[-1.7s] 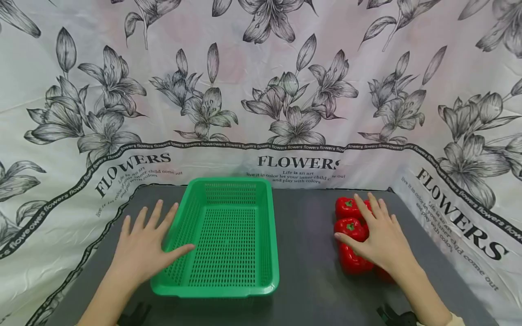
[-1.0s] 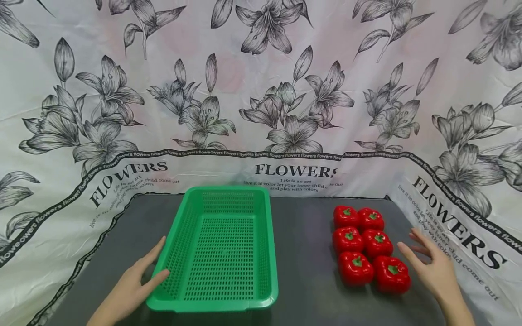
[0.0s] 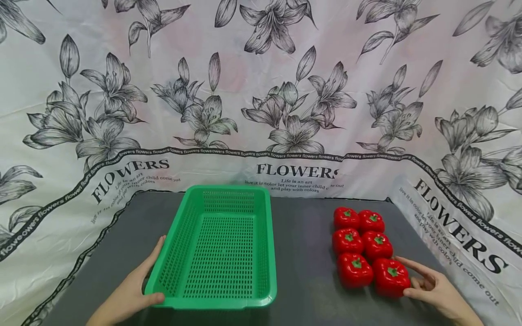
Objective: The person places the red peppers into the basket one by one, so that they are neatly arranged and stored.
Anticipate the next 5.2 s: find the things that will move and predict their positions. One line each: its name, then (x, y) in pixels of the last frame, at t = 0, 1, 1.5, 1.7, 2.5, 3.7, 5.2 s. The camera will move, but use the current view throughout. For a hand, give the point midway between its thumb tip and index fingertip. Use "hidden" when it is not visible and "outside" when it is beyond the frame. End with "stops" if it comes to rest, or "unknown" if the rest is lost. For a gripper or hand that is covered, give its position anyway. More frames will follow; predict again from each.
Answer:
red bell pepper: (391, 277) (391, 277) (396, 270) (396, 253) (358, 213) (267, 176) (204, 204)
right hand: (402, 271) (400, 273) (407, 265) (407, 249) (368, 209) (278, 171) (213, 198)

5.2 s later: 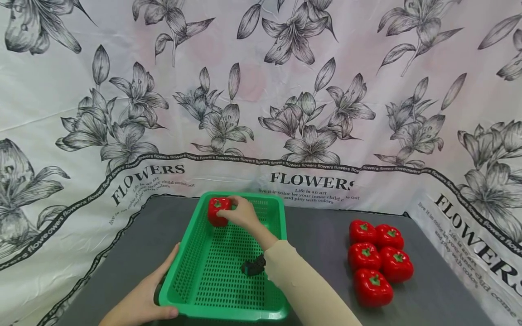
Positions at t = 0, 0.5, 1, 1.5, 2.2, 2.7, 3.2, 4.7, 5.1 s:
right hand: (227, 205) (226, 210) (229, 201) (238, 187) (297, 197) (362, 219) (401, 237) (399, 263) (399, 263)

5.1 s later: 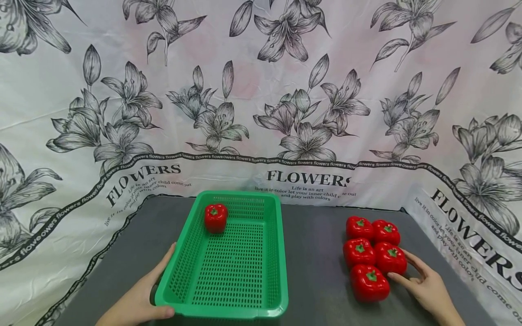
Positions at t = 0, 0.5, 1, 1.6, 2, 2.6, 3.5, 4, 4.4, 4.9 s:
red bell pepper: (391, 259) (397, 252) (375, 218) (313, 187) (276, 176) (238, 181) (238, 209) (242, 220) stops
right hand: (395, 259) (406, 250) (385, 215) (323, 184) (287, 174) (249, 178) (248, 207) (252, 218) stops

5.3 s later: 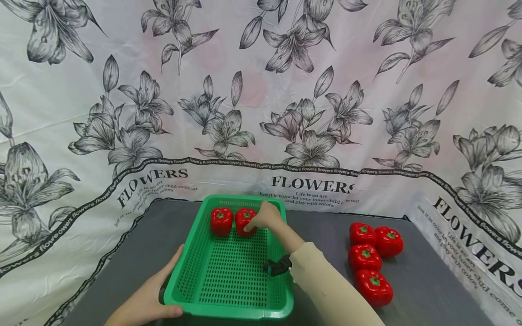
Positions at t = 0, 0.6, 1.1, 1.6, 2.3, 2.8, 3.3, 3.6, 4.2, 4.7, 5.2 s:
red bell pepper: (388, 242) (388, 242) (388, 242) (388, 242) (388, 242) (389, 241) (390, 228) (388, 219) (376, 204) (333, 188) (281, 186)
right hand: (257, 215) (289, 193) (376, 209) (402, 232) (394, 239) (394, 240) (393, 226) (391, 218) (380, 203) (339, 186) (287, 186)

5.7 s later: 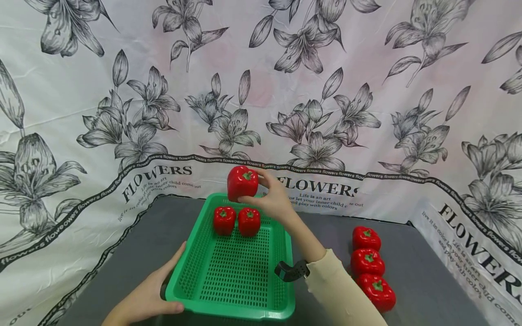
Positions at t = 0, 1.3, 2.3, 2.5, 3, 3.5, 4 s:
red bell pepper: (242, 184) (214, 233) (218, 236) stops
right hand: (249, 184) (223, 231) (228, 242) (228, 245) (234, 244) (257, 217) (341, 225)

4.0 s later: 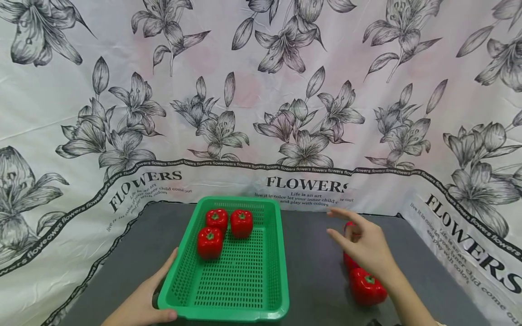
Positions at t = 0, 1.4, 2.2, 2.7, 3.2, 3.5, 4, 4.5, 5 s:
red bell pepper: (368, 286) (368, 286) (368, 286) (370, 280) (362, 247) (340, 216) (301, 191) (259, 185) (239, 213)
right hand: (330, 221) (378, 282) (375, 282) (378, 275) (370, 242) (351, 212) (310, 189) (268, 183) (248, 209)

